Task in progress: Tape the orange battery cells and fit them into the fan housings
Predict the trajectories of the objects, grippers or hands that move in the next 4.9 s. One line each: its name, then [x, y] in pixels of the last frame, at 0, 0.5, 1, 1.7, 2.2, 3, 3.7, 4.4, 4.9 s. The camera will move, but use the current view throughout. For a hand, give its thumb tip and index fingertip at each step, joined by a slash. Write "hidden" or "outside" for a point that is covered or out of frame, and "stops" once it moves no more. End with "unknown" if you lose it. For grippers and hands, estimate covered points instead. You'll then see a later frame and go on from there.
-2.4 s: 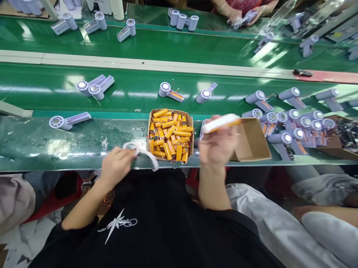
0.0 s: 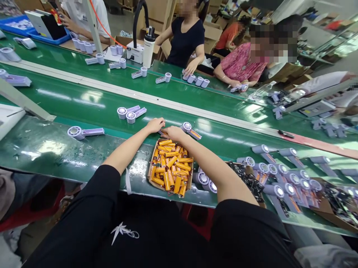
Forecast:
small white tape roll: hidden hidden [116, 167] [129, 166] [145, 181] [151, 175] [143, 198] hidden hidden
orange battery cell: hidden hidden hidden hidden [160, 171] [165, 163] [199, 172] [204, 193] [207, 194]
lavender fan housing: [161, 131] [160, 127] [189, 136] stops
left hand: [166, 126]/[164, 123] [161, 125]/[161, 119] [114, 171]/[116, 170] [124, 169]/[130, 171] [140, 182]/[142, 186] [148, 180]/[149, 183] [139, 203]/[141, 204] unknown
right hand: [161, 136]/[160, 133] [163, 135]/[160, 132] [152, 172]/[151, 165] [149, 174]/[153, 170] [161, 172]/[160, 163] [164, 165]/[172, 153] [200, 173]/[204, 163] [207, 195]/[211, 182] [210, 198]/[212, 185]

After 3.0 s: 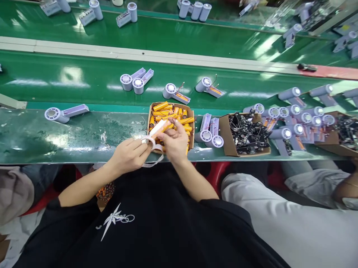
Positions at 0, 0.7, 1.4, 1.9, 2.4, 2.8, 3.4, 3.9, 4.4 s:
small white tape roll: [147, 144] [148, 166] hidden hidden hidden hidden hidden hidden hidden
orange battery cell: [161, 128] [200, 129] [207, 150] [210, 150] [209, 150] [198, 150] [182, 140] [183, 122] [160, 76]
lavender fan housing: [142, 82] [142, 82] [142, 82] [142, 82] [142, 82] [165, 80] [110, 123] [93, 118] hidden
lavender fan housing: [131, 78] [131, 78] [131, 78] [131, 78] [131, 78] [159, 75] [93, 121] [147, 81] [152, 85]
left hand: [146, 149]/[147, 151] [145, 171]/[147, 171] unknown
right hand: [160, 130]/[168, 116] [201, 130]/[206, 119] [210, 150]/[214, 138] [213, 152]/[216, 140] [210, 150]/[213, 139] [202, 150]/[204, 137] [183, 141]/[185, 129] [181, 124]/[186, 108] [158, 78]/[158, 69]

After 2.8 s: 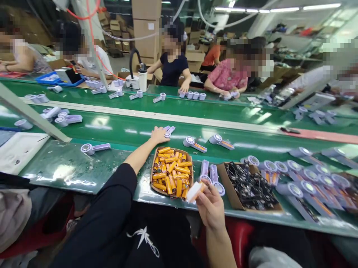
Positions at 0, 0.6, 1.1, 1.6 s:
orange battery cell: [196, 191] [182, 179] [180, 162] [167, 129]
lavender fan housing: [169, 132] [127, 156] [119, 151] hidden
lavender fan housing: [165, 130] [116, 154] [158, 132] [162, 136]
left hand: [172, 140]/[171, 131] [127, 166]/[126, 155] [151, 138]/[156, 135] [156, 138]/[159, 137]
right hand: [199, 191]/[201, 180] [182, 180]/[184, 170] [178, 164]/[182, 153] [166, 130]/[166, 125]

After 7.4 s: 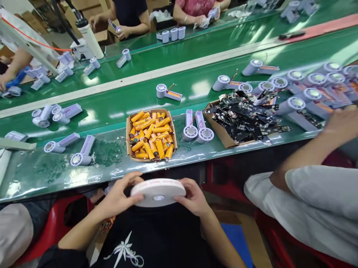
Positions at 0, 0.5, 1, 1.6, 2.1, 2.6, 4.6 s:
large white tape roll: [158, 193] [159, 211] [168, 195] [166, 194] [168, 196] [169, 196] hidden
left hand: [141, 195]/[141, 170] [122, 203]/[132, 170] [159, 200]/[167, 193] [169, 193]/[165, 191] [171, 194]/[165, 195] [171, 195]/[164, 196] unknown
right hand: [176, 193]/[178, 178] [176, 176]/[174, 169] [170, 207]/[170, 205] [177, 194]/[175, 196] [177, 196]/[175, 199] [177, 196]/[175, 200] [178, 181]/[185, 184]

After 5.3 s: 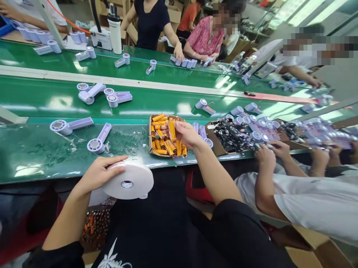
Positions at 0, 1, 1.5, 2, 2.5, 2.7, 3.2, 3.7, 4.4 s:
large white tape roll: [128, 181] [157, 210] [160, 140] [167, 133] stops
orange battery cell: [172, 131] [214, 219] [260, 151] [219, 109] [177, 85] [169, 94] [164, 101] [170, 102] [186, 104]
lavender fan housing: [119, 99] [119, 99] [119, 99] [135, 100] [152, 104] [154, 105] [157, 105] [159, 104] [181, 103]
left hand: [126, 167]/[127, 159] [168, 194]/[164, 179] [158, 123]/[156, 118] [135, 104]/[131, 100] [151, 105]/[148, 108] [154, 103]/[151, 107] [157, 102]/[154, 107] [158, 100]/[157, 105] [163, 152]/[167, 135]
right hand: [168, 124]/[162, 130] [186, 194]/[184, 187] [232, 146]/[234, 137] [210, 136]/[214, 128] [171, 100]/[170, 90] [163, 103]/[162, 97] [160, 111]/[158, 107] [160, 113]/[155, 111] [184, 143]/[187, 147]

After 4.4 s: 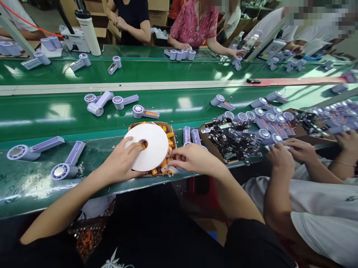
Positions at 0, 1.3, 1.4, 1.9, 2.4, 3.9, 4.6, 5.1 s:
large white tape roll: [145, 146] [94, 158] [99, 160] [120, 162] [120, 164] [151, 153] stops
orange battery cell: hidden hidden [149, 161] [161, 151] [154, 161] [184, 101] [155, 112] [160, 112]
lavender fan housing: [124, 101] [124, 101] [124, 101] [124, 101] [124, 101] [148, 107] [152, 113] [154, 111]
left hand: [144, 171]/[147, 150] [116, 180]/[96, 163] [115, 180]/[100, 165] [119, 180]/[122, 170] [111, 183]/[126, 172] [146, 112]/[146, 112] [153, 109]/[152, 110] [155, 106]/[155, 108]
right hand: [169, 158]/[173, 162] [145, 163]/[151, 160] [144, 162]/[148, 158] [162, 153]/[164, 142] [151, 168]/[148, 150] [178, 116]/[183, 99] [157, 117]/[152, 110] [154, 118]/[155, 114]

